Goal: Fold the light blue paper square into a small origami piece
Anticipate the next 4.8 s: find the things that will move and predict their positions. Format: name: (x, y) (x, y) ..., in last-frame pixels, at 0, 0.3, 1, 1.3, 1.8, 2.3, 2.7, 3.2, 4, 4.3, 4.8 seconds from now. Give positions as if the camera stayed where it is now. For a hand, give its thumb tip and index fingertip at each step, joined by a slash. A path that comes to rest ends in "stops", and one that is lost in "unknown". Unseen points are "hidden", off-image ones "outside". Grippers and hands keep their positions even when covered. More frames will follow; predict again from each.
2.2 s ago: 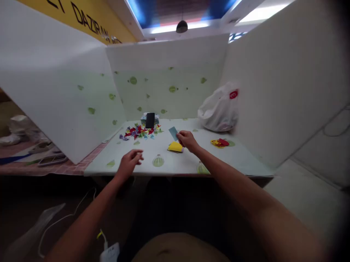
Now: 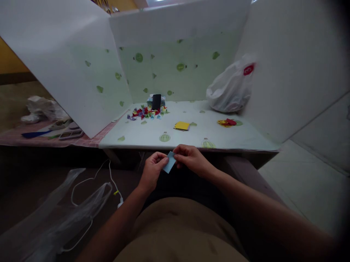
light blue paper square: (170, 162) (174, 164) (168, 168) (167, 172) stops
left hand: (170, 158)/(167, 159) (174, 159)/(170, 159) (167, 160)/(167, 159) (169, 164)/(170, 167) (167, 163)/(167, 168) (168, 165)/(168, 168) (168, 164)/(169, 168) (169, 166)/(170, 169) (168, 166)/(169, 171) (167, 166)/(168, 172) (169, 168)/(169, 167)
right hand: (173, 157)/(173, 157) (179, 158)/(178, 156) (178, 162)/(174, 163) (177, 166)/(172, 167) (174, 161)/(172, 160) (170, 165)/(172, 168) stops

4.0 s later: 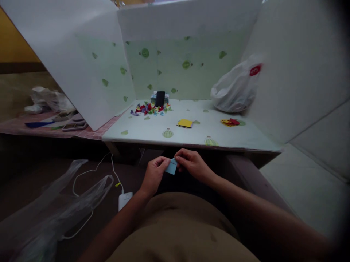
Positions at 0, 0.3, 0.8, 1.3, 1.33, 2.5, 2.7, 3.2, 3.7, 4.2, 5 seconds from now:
light blue paper square: (172, 167) (172, 166) (173, 165) (172, 166) (172, 166) (172, 170) (172, 169) (173, 172) (171, 170) (171, 172) (172, 174)
left hand: (172, 160)/(173, 165) (172, 159)/(172, 165) (173, 161)/(172, 161) (170, 161)/(170, 159) (170, 162)/(170, 160) (172, 162)/(169, 158) (172, 162)/(172, 165) (173, 164)/(174, 170) (170, 162)/(172, 171) (172, 164)/(172, 171) (172, 166)/(169, 173)
right hand: (175, 158)/(176, 161) (175, 156)/(176, 161) (176, 156)/(177, 161) (175, 156)/(177, 162) (175, 157)/(177, 162) (173, 161)/(176, 167) (173, 162)/(177, 167) (172, 162)/(177, 170) (172, 160)/(177, 170) (172, 162)/(177, 170) (172, 167)/(177, 170)

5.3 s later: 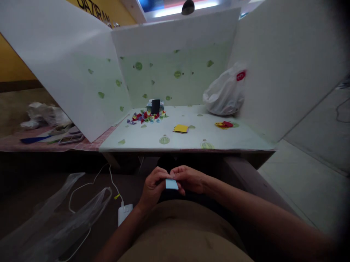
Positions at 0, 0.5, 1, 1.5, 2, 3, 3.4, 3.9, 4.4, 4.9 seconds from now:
light blue paper square: (172, 184) (169, 175) (169, 178) stops
left hand: (169, 179)/(171, 178) (169, 176)/(168, 179) (168, 177)/(168, 180) (166, 175)/(168, 176) (165, 173)/(165, 178) (166, 174)/(164, 177) (166, 174)/(164, 177) (164, 172)/(166, 176) (166, 174)/(165, 178) (165, 175)/(165, 179)
right hand: (170, 177)/(174, 180) (168, 173)/(170, 172) (168, 175)/(169, 173) (171, 176)/(168, 177) (171, 176)/(168, 175) (169, 173)/(169, 178) (170, 165)/(169, 174) (169, 171)/(169, 174) (169, 171)/(169, 175) (165, 175)/(168, 176)

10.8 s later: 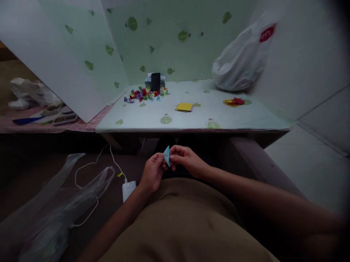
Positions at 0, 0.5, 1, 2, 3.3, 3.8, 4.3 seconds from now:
left hand: (165, 154)/(165, 161) (166, 154)/(167, 159) (167, 155)/(168, 160) (166, 156)/(162, 154) (168, 157)/(167, 154) (169, 159)/(173, 157) (169, 159)/(173, 156)

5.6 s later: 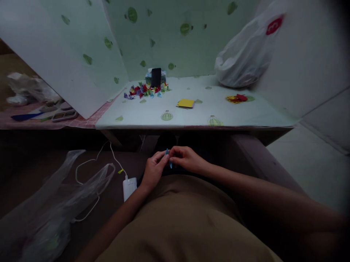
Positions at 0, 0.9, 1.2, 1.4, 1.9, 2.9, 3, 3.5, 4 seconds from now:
right hand: (170, 160)/(171, 161) (171, 160)/(171, 161) (171, 160)/(171, 161) (173, 160)/(171, 161) (174, 156)/(173, 156) (172, 156)/(172, 157) (172, 157)/(173, 157) (176, 156)/(171, 155) (177, 156)/(171, 158)

